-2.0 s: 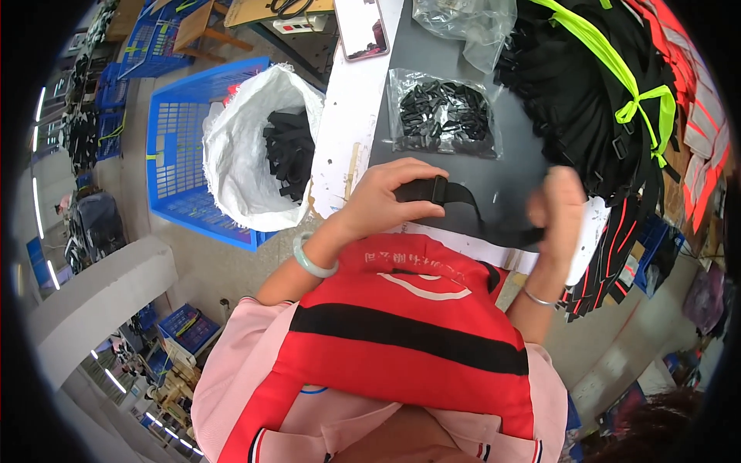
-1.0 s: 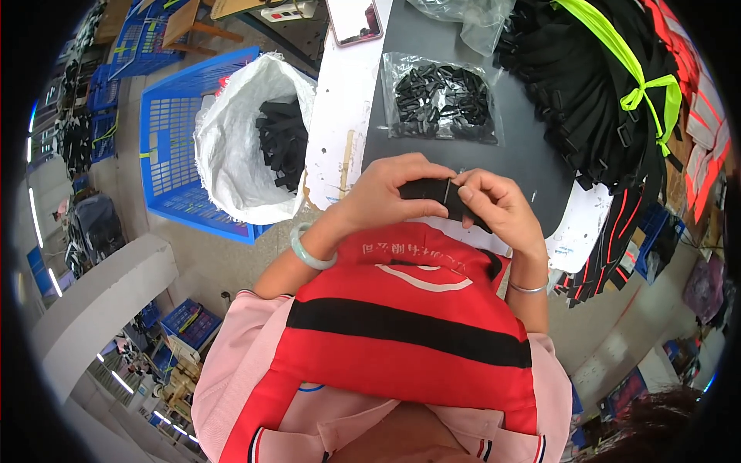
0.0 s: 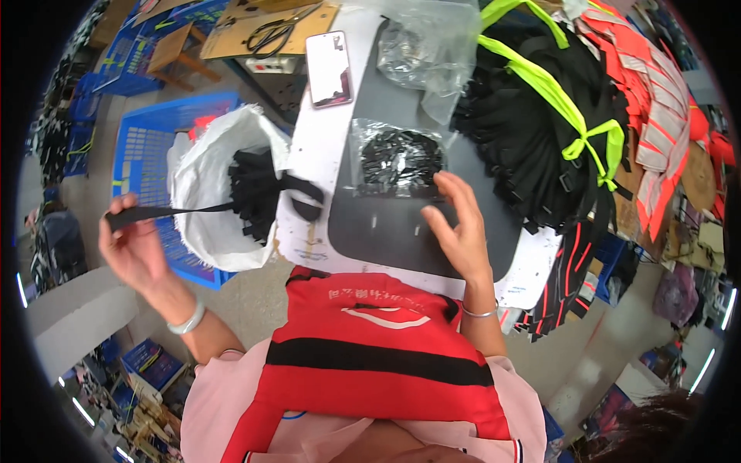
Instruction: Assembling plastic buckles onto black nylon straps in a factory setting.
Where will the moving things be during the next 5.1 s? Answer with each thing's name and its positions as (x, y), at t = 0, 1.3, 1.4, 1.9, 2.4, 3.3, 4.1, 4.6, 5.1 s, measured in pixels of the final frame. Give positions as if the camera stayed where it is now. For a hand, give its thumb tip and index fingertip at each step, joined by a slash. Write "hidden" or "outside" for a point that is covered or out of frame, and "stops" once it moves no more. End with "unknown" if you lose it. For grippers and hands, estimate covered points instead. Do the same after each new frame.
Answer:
black nylon strap: hidden (472, 207) (469, 211) (421, 254) (418, 255) (391, 256) (386, 253) stops
small black plastic buckle: hidden hidden hidden hidden (406, 169) (406, 207) (389, 209) (393, 205) (387, 210)
left hand: (101, 222)/(115, 231) (390, 227)/(391, 226) (343, 216)/(345, 212) (364, 156)/(356, 155) (406, 172)/(404, 159) (397, 204)/(402, 195) (385, 199)/(392, 187) (388, 200)/(397, 189) (382, 207)/(390, 202)
right hand: (432, 212)/(444, 181) (489, 196)/(467, 186) (548, 196)/(537, 192) (490, 219)/(478, 224) (444, 210)/(445, 206) (403, 228)/(409, 218) (407, 218)/(417, 223) (406, 215)/(409, 220) (405, 217)/(412, 218)

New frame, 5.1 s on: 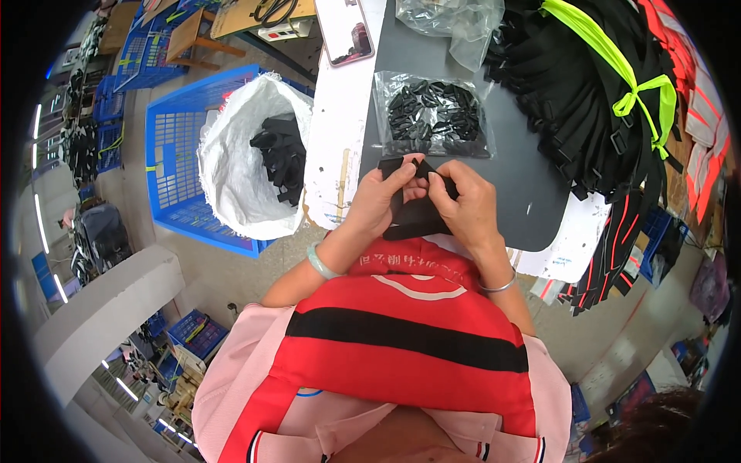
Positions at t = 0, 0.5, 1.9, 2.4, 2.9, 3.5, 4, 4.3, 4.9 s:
black nylon strap: (415, 220) (412, 218) (421, 222) (426, 225) (468, 188) (440, 209) (424, 202) (410, 208) (220, 146)
left hand: (410, 166)/(421, 160) (417, 178)/(423, 164) (424, 202)/(437, 165) (436, 200)/(429, 173) (411, 208)/(416, 180) (423, 216)/(425, 188) (434, 217)/(431, 188) (400, 203)/(402, 209) (145, 196)/(156, 191)
right hand: (436, 176)/(445, 177) (439, 182)/(443, 180) (435, 186)/(429, 196) (453, 179)/(438, 177) (626, 201)/(617, 185) (475, 180)/(476, 194) (442, 191)/(440, 186) (394, 224)/(409, 188) (523, 81)/(522, 72)

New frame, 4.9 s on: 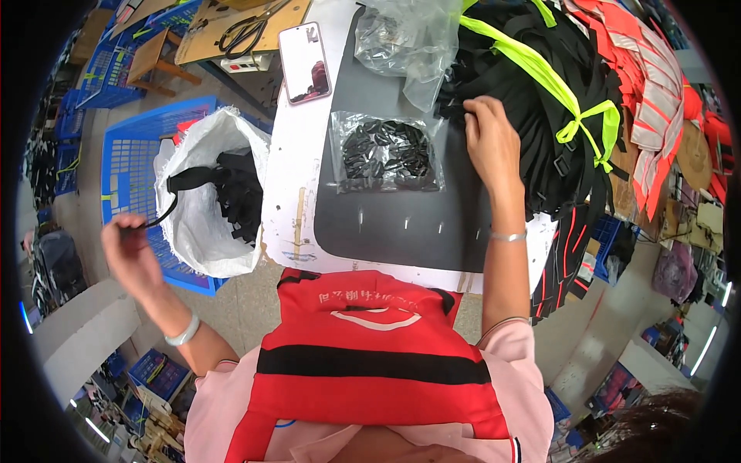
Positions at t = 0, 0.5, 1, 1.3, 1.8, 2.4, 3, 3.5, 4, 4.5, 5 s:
black nylon strap: (185, 181) (230, 189) hidden hidden hidden hidden hidden hidden hidden hidden hidden
black nylon strap: hidden hidden (452, 141) (441, 175) (389, 237) (390, 246) (385, 250) (387, 252) (377, 251) (365, 240) (371, 244)
small black plastic buckle: hidden hidden hidden hidden hidden (391, 179) (386, 186) (392, 205) (385, 204) hidden hidden
left hand: (111, 227)/(122, 223) (326, 187)/(318, 183) (401, 196)/(399, 180) (351, 231)/(349, 225) (263, 164)/(267, 180) (398, 166)/(389, 163) (385, 195)/(381, 186) (385, 217)/(388, 199) (386, 207)/(386, 204) (327, 175)/(375, 186) (361, 210)/(381, 180)
right hand: (472, 118)/(471, 109) (470, 103)/(472, 100) (440, 177)/(442, 171) (433, 187)/(408, 190) (527, 193)/(492, 193) (420, 192)/(426, 191) (406, 204)/(416, 206) (404, 212)/(404, 206) (387, 210)/(393, 198) (383, 224)/(383, 235) (381, 220)/(381, 229)

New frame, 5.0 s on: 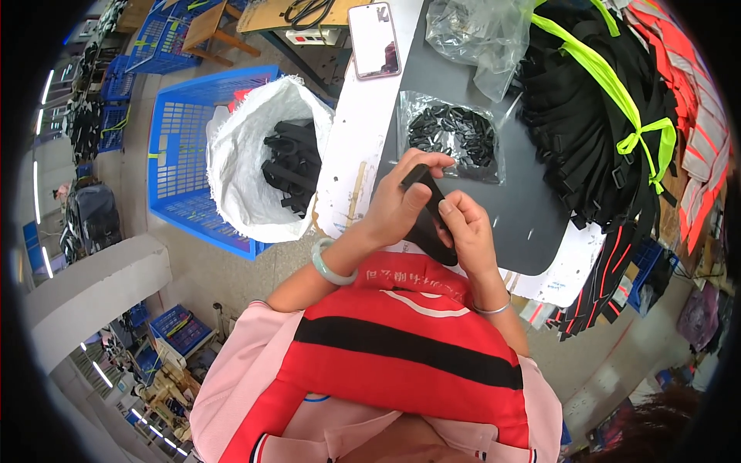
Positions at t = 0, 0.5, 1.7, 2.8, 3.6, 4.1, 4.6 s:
black nylon strap: (428, 226) (439, 231) (474, 188) (449, 229) (409, 212) (263, 147) hidden
left hand: (427, 188)/(446, 162) (444, 204)/(453, 174) (430, 202)/(432, 190) (434, 239)/(442, 211) (381, 198)/(395, 194) (200, 156)/(210, 152) (413, 176)/(417, 158)
right hand: (441, 203)/(439, 212) (457, 201)/(448, 209) (594, 208)/(585, 202) (468, 224)/(470, 227) (419, 226)/(432, 198) (599, 146)/(608, 134) (542, 133)/(546, 141)

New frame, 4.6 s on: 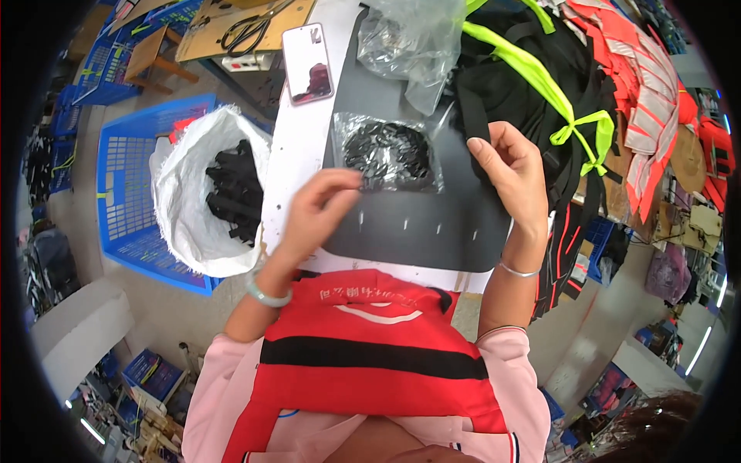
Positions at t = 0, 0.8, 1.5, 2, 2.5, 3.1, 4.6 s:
black nylon strap: (474, 116) (429, 203) (405, 250) (403, 236) (401, 235) (393, 249) (378, 244)
small black plastic buckle: hidden hidden hidden hidden (401, 157) (395, 179) (384, 186)
left hand: (352, 198)/(355, 179) (290, 201)/(289, 195) (366, 163)/(364, 162) (388, 169)/(391, 152) (398, 167)/(394, 153) (392, 166)/(391, 163) (374, 189)/(377, 178)
right hand: (474, 142)/(480, 149) (618, 213)/(617, 194) (483, 193)/(461, 201) (444, 197)/(442, 206) (439, 198)/(439, 207) (422, 184)/(426, 185) (404, 199)/(407, 196)

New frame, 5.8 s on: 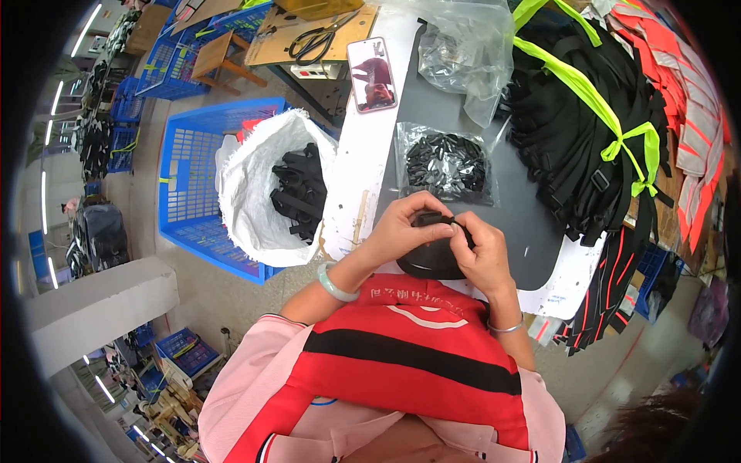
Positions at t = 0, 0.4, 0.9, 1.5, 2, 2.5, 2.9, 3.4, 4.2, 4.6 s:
black nylon strap: (428, 257) (428, 259) (425, 245) (432, 249) (436, 258) (478, 212) (448, 233) (440, 251) (361, 202) (277, 190)
left hand: (450, 228)/(448, 217) (447, 221)/(445, 217) (383, 164)/(429, 184) (425, 211)/(444, 191) (447, 239)/(448, 205) (417, 227)/(417, 204) (427, 237)/(435, 209) (433, 259)/(438, 231) (220, 185)/(236, 176) (226, 178)/(229, 171)
right hand: (456, 227)/(456, 226) (451, 221)/(457, 219) (444, 221)/(441, 233) (447, 213)/(437, 224) (453, 219)/(444, 205) (619, 228)/(616, 215) (462, 221)/(465, 231) (452, 239)/(460, 248) (451, 228)/(457, 204) (517, 136)/(521, 121)

